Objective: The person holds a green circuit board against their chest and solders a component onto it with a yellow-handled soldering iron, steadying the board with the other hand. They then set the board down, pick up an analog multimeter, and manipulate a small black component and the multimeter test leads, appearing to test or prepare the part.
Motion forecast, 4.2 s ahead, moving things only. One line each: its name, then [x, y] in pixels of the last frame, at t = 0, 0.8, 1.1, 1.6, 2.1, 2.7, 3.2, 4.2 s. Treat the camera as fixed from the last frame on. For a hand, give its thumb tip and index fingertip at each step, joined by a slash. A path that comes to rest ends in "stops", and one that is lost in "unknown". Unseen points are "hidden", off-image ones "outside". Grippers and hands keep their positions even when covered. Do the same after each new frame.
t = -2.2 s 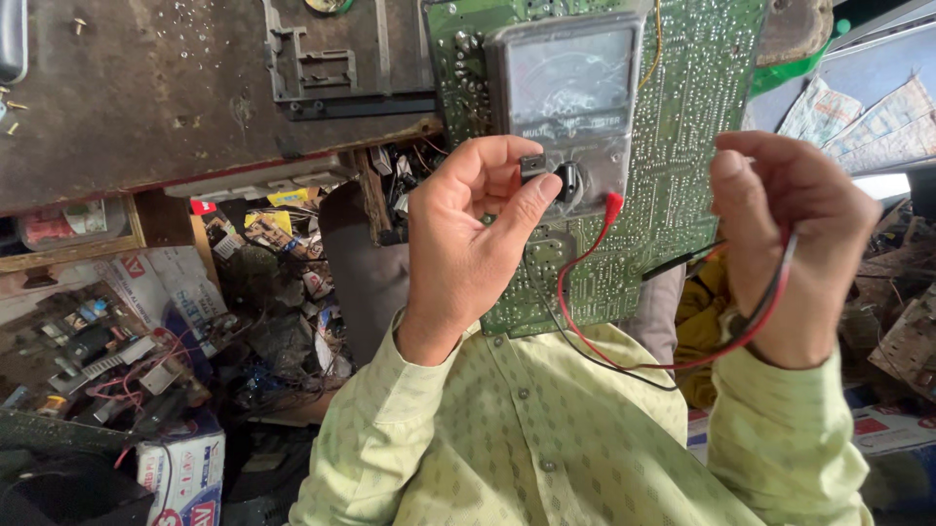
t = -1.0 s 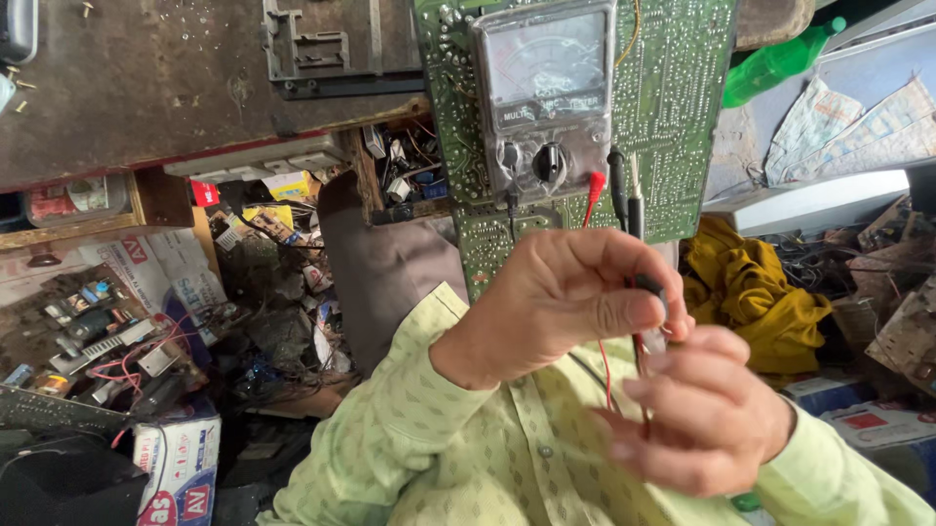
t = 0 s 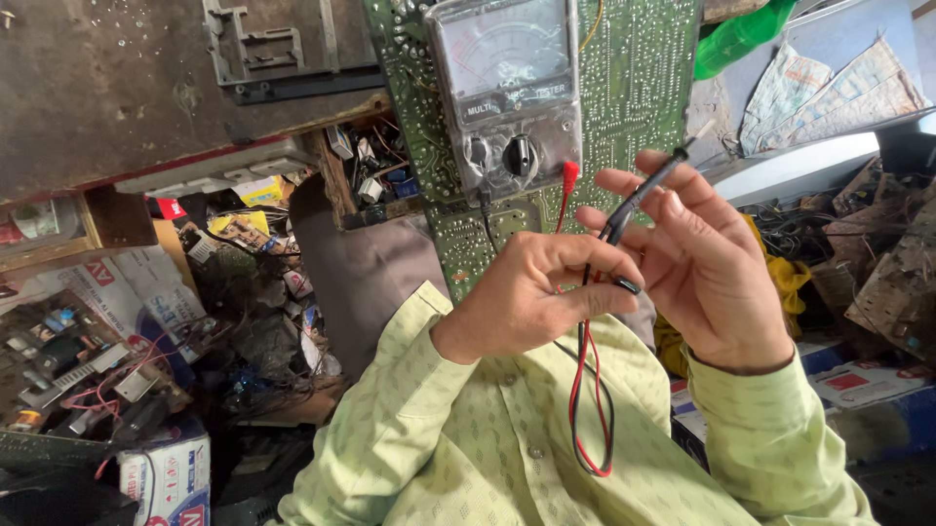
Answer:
small black transistor: [626, 283] [504, 224] [493, 236] [480, 244] [513, 262] [519, 264] [507, 237] [505, 252]
test probe with black lead: [614, 234] [589, 292] [582, 309] [576, 251] [580, 225] [589, 235] [569, 290] [556, 306]
test probe with red lead: [654, 180] hidden hidden hidden [606, 280] [614, 281] hidden hidden
left hand: [624, 303]/[634, 289] [506, 230]/[506, 196] [503, 244]/[499, 218] [491, 253]/[487, 219] [526, 270]/[522, 239] [534, 267]/[522, 239] [519, 247]/[517, 216] [534, 254]/[515, 223]
right hand: [680, 208]/[651, 171] [820, 265]/[812, 230] [604, 344]/[587, 328] [585, 298]/[571, 278] [557, 267]/[553, 257] [563, 263]/[564, 255] [583, 317]/[562, 326] [638, 264]/[626, 228]

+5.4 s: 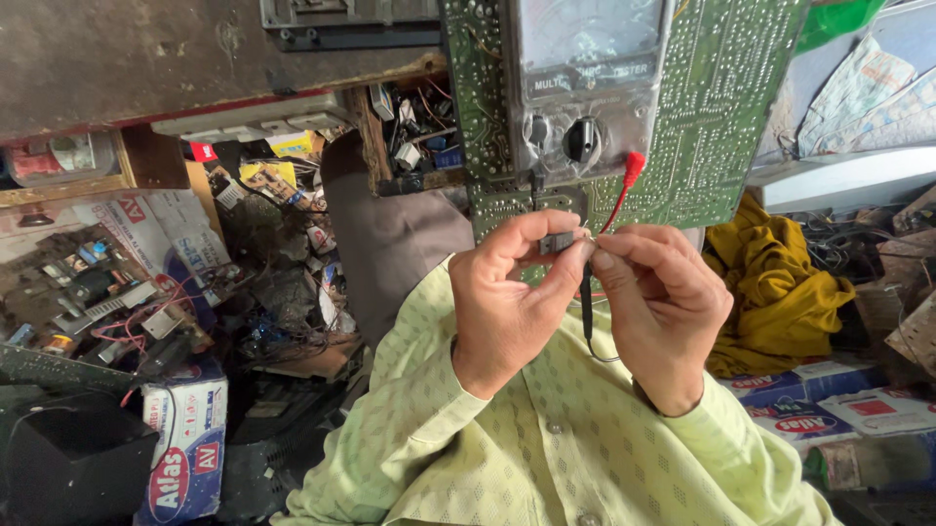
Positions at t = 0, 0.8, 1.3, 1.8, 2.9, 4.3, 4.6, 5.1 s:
small black transistor: [556, 243] [573, 239] [578, 240] [574, 237] [589, 242] [566, 216] [566, 218] [566, 224]
test probe with black lead: [586, 301] [596, 294] [599, 297] [601, 297] [603, 297] [614, 287] [615, 264] [654, 238]
test probe with red lead: hidden hidden hidden hidden hidden [622, 247] [640, 308] [625, 246]
left hand: [581, 241]/[573, 216] [596, 238]/[591, 215] [602, 237]/[597, 216] [599, 242]/[593, 219] [611, 244]/[607, 227] [601, 226]/[593, 196] stops
right hand: [602, 254]/[608, 245] [614, 250]/[620, 241] [620, 250]/[625, 241] [633, 242]/[640, 232] [633, 241]/[635, 234] [626, 264]/[640, 249] [605, 282]/[623, 258] [627, 259]/[651, 236]

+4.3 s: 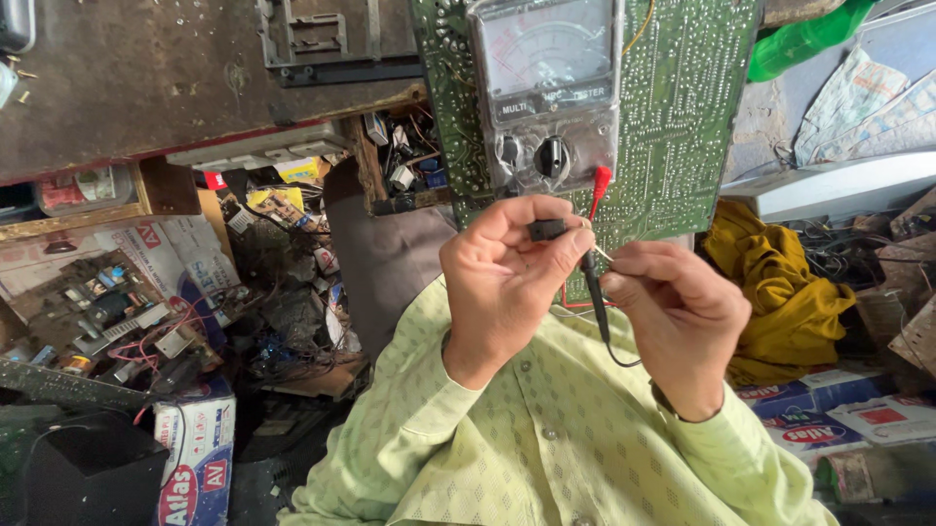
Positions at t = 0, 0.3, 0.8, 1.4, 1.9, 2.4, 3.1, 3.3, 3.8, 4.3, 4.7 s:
small black transistor: [547, 229] [546, 231] [548, 237] [535, 233] [547, 239] [551, 241] [558, 247] [553, 247] [544, 228] [564, 248] [567, 245]
test probe with black lead: [595, 295] [597, 274] [634, 248] [635, 265] [621, 265] [634, 256] [647, 260] [652, 246] [661, 242] [660, 237] [655, 236]
test probe with red lead: [605, 257] [625, 316] [607, 256] [585, 263] [591, 260] [592, 269] [595, 274] [595, 276] [642, 250] [632, 251] [625, 241]
left hand: [580, 237]/[571, 210] [576, 238]/[565, 207] [576, 243]/[565, 213] [564, 239]/[553, 215] [573, 238]/[569, 221] [577, 238]/[573, 224] [581, 247]/[577, 230] [581, 250]/[577, 230] [575, 240]/[564, 202] [586, 270]/[596, 225] [578, 261]/[602, 227]
right hand: [610, 273]/[622, 259] [591, 292]/[607, 268] [610, 269]/[632, 245] [626, 263]/[639, 242] [605, 263]/[620, 242] [619, 254]/[634, 233] [620, 256]/[629, 233] [630, 248]/[639, 238] [648, 264]/[650, 241] [648, 257]/[650, 234] [640, 251]/[655, 230]

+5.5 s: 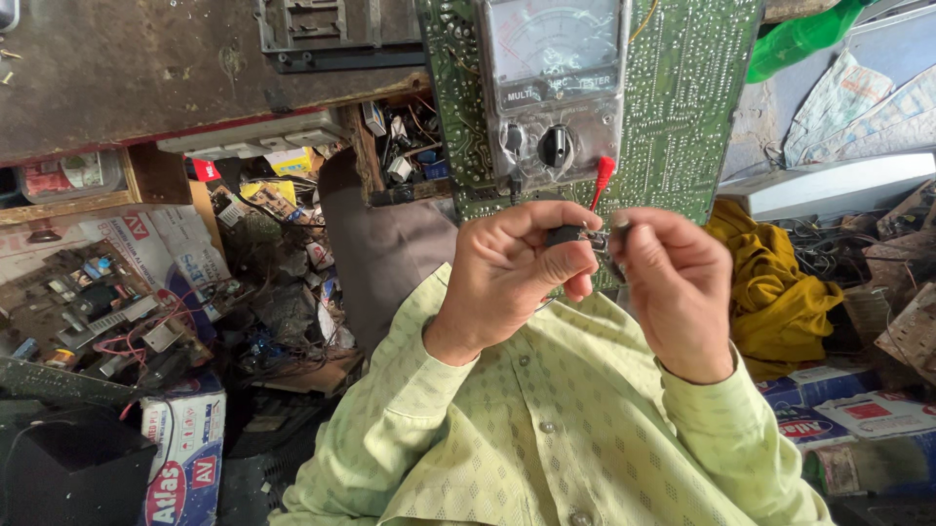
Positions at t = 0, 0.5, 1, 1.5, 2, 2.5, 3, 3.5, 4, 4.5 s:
small black transistor: [565, 235] [562, 230] [568, 237] [557, 229] [566, 232] [562, 226] [561, 225] [523, 202] [532, 211] [532, 216]
test probe with black lead: [611, 256] [598, 263] [592, 270] [600, 266] [600, 272] [605, 267] [596, 248] stops
test probe with red lead: [623, 231] [649, 250] [621, 241] [614, 244] [607, 246] [604, 258] [601, 268] [599, 279] stops
left hand: [582, 254]/[594, 222] [589, 243]/[591, 215] [596, 254]/[597, 219] [582, 245]/[586, 217] [589, 247]/[594, 219] [584, 242]/[589, 214] [576, 241]/[586, 217] [550, 213]/[546, 173] [559, 222]/[556, 177] [561, 225]/[556, 186]
right hand: [646, 230]/[627, 211] [638, 242]/[649, 231] [625, 236]/[636, 225] [659, 236]/[663, 227] [606, 249]/[621, 237] [619, 241]/[634, 231] [608, 266]/[612, 254] [602, 287]/[601, 271] stops

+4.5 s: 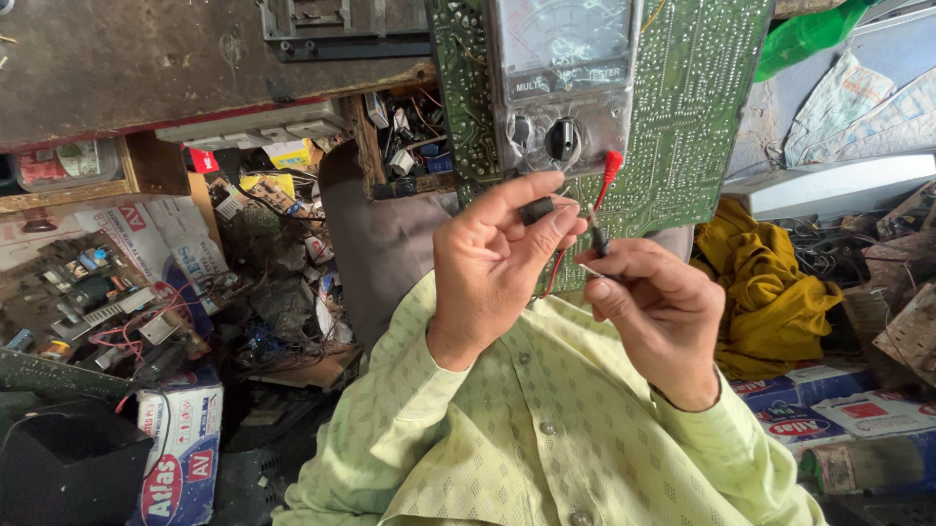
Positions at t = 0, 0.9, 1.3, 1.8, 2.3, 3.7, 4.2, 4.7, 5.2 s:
small black transistor: [535, 210] [590, 227] [595, 210] [541, 194] [543, 202] [555, 234] [549, 224] [554, 226] [547, 242]
test probe with black lead: [600, 241] [622, 202] [616, 205] [634, 216] [585, 242] [572, 294] [569, 289] [573, 292] [571, 301]
test probe with red lead: [597, 275] [608, 279] [605, 282] [621, 290] [578, 271] [619, 213] [597, 237] [596, 232] [603, 210]
left hand: [564, 219]/[560, 180] [594, 200]/[608, 195] [598, 221]/[611, 194] [552, 197]/[556, 169] [552, 210]/[554, 182] [581, 241]/[568, 222] [577, 230]/[564, 211] [581, 232]/[569, 215] [578, 252]/[566, 229]
right hand: [599, 281]/[598, 266] [617, 241]/[618, 222] [608, 244]/[612, 225] [624, 257]/[626, 240] [580, 285]/[581, 265] [620, 224]/[628, 221] [606, 242]/[615, 237] [603, 237]/[611, 235] [615, 220]/[621, 214]

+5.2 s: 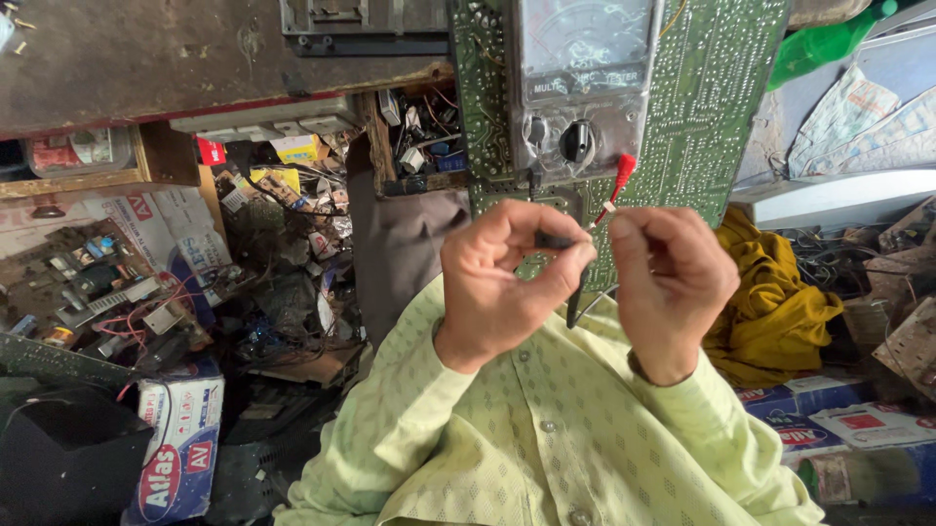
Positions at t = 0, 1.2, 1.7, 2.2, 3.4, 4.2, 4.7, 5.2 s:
small black transistor: [553, 240] [529, 206] [544, 216] [547, 224] [556, 218] [549, 197] [566, 206] [405, 170]
test probe with black lead: [575, 300] [572, 274] [582, 283] [573, 288] [570, 284] [689, 222] [661, 204] [886, 212]
test probe with red lead: [608, 210] [632, 237] [591, 221] [591, 228] [603, 218] [646, 292] [616, 274] [496, 212]
left hand: [583, 250]/[573, 227] [559, 211]/[543, 189] [571, 225]/[557, 203] [574, 230]/[563, 211] [580, 229]/[569, 207] [580, 206]/[567, 178] [596, 217]/[584, 186] [439, 171]/[406, 155]
right hand: [620, 220]/[626, 215] [636, 246]/[654, 233] [602, 231]/[608, 221] [594, 241]/[601, 236] [616, 228]/[615, 221] [640, 263]/[648, 240] [608, 236]/[623, 217] [861, 211]/[919, 188]

